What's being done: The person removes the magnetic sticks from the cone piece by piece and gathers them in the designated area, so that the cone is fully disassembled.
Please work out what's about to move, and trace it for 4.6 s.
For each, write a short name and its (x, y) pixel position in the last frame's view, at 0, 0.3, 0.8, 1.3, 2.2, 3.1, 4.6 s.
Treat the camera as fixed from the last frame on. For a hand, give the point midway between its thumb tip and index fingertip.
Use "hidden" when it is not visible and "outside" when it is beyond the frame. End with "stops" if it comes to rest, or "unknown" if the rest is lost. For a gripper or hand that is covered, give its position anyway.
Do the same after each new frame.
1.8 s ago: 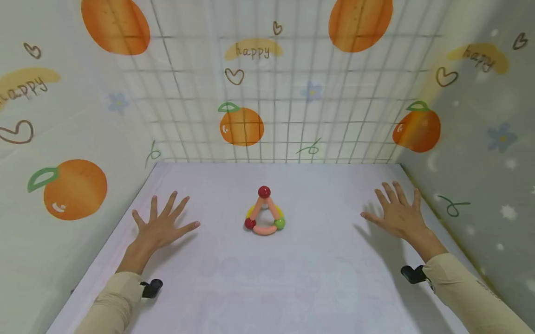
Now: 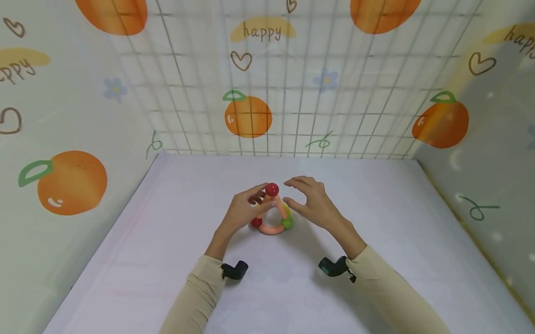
red magnetic ball: (272, 189) (272, 189) (271, 189) (275, 188) (277, 191) (279, 193) (312, 195)
left hand: (271, 194) (272, 193) (269, 193) (270, 193) (273, 195) (277, 196) (282, 196)
right hand: (282, 193) (274, 191) (268, 192) (271, 189) (273, 193) (276, 193) (310, 197)

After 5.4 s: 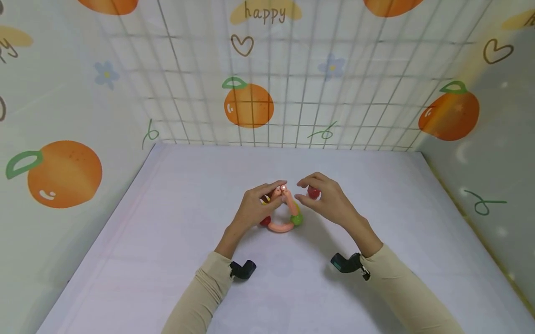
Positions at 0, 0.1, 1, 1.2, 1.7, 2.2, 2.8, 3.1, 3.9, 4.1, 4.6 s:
straight pink magnetic stick: (292, 203) (292, 203) (294, 204) (297, 204) (302, 206) (309, 209) (314, 211) (317, 212) (318, 218) (319, 220) (317, 223)
right hand: (296, 193) (291, 195) (291, 196) (295, 197) (304, 199) (314, 203) (323, 207) (327, 209) (331, 218) stops

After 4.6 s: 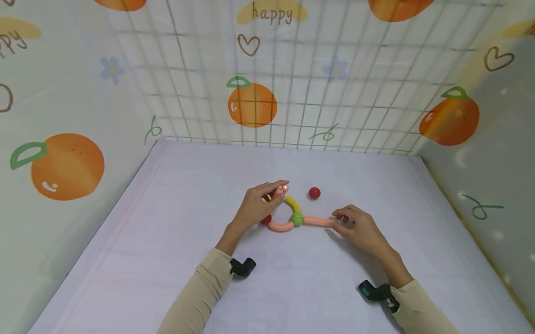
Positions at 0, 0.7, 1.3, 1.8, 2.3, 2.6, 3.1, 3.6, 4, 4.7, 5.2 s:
straight pink magnetic stick: (278, 194) (276, 194) (267, 201) (261, 203) (252, 205) (249, 207) (244, 212) stops
left hand: (284, 190) (279, 191) (268, 191) (257, 194) (245, 198) (238, 201) (230, 210) (231, 214) (252, 200) (280, 195) (281, 193)
right hand: (328, 220) (296, 215) (293, 219) (293, 218) (293, 219) (292, 219) (292, 219) (292, 219) (294, 202) (282, 192) (282, 192)

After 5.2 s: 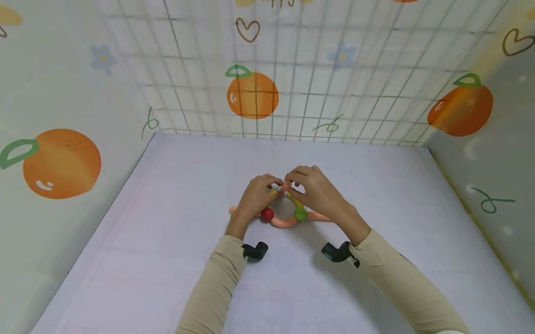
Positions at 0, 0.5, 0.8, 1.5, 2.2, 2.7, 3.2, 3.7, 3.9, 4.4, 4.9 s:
straight pink magnetic stick: (319, 216) (319, 216) (319, 216) (319, 216) (319, 216) (319, 216) (319, 216) (319, 216) (317, 224) (307, 229) (307, 228)
straight pink magnetic stick: (246, 212) (246, 212) (246, 212) (246, 212) (246, 212) (246, 212) (246, 212) (240, 216) (235, 221) (225, 225) (225, 225)
straight pink magnetic stick: (286, 186) (292, 172) (308, 173) (319, 188) (319, 193) stops
ring of curved magnetic sticks and balls: (284, 210) (284, 210) (284, 210) (284, 210) (284, 210) (284, 210) (284, 210) (278, 212) (275, 216) (269, 222) (271, 221)
left hand: (283, 189) (282, 189) (282, 190) (282, 190) (282, 190) (282, 190) (282, 190) (277, 194) (273, 197) (271, 202) (286, 227)
right hand: (284, 188) (295, 173) (311, 170) (325, 186) (328, 194) (329, 195) (328, 196) (323, 200) (320, 209) (312, 225) (306, 230)

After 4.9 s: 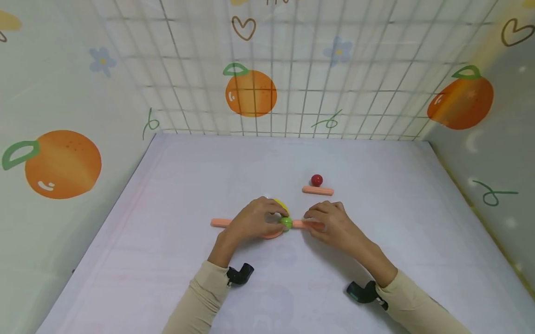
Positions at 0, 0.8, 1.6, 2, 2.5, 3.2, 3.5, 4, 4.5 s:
straight pink magnetic stick: (306, 225) (301, 227) (313, 205) (313, 192) (311, 192) (310, 194) (308, 195) (316, 195) (316, 195)
left hand: (285, 223) (285, 223) (284, 221) (284, 221) (284, 221) (284, 221) (284, 221) (285, 213) (285, 213)
right hand: (305, 226) (302, 229) (310, 207) (314, 193) (311, 193) (311, 194) (311, 195) (313, 199) (314, 213)

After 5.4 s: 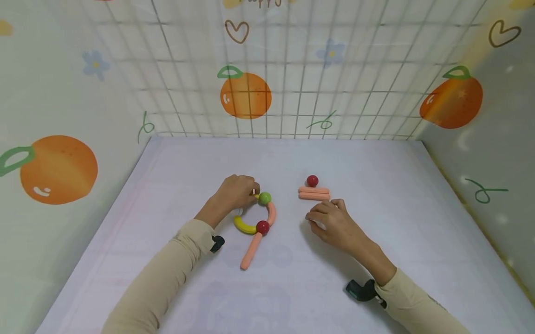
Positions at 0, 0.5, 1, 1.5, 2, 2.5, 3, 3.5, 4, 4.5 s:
straight pink magnetic stick: (251, 251) (275, 243) (283, 228) (284, 226) (283, 224) (283, 227) (305, 203) (311, 196) stops
left hand: (255, 198) (243, 200) (232, 206) (252, 200) (268, 208) stops
right hand: (307, 221) (306, 224) (301, 223) (292, 216) (283, 225) (286, 228) (303, 206) (312, 198) stops

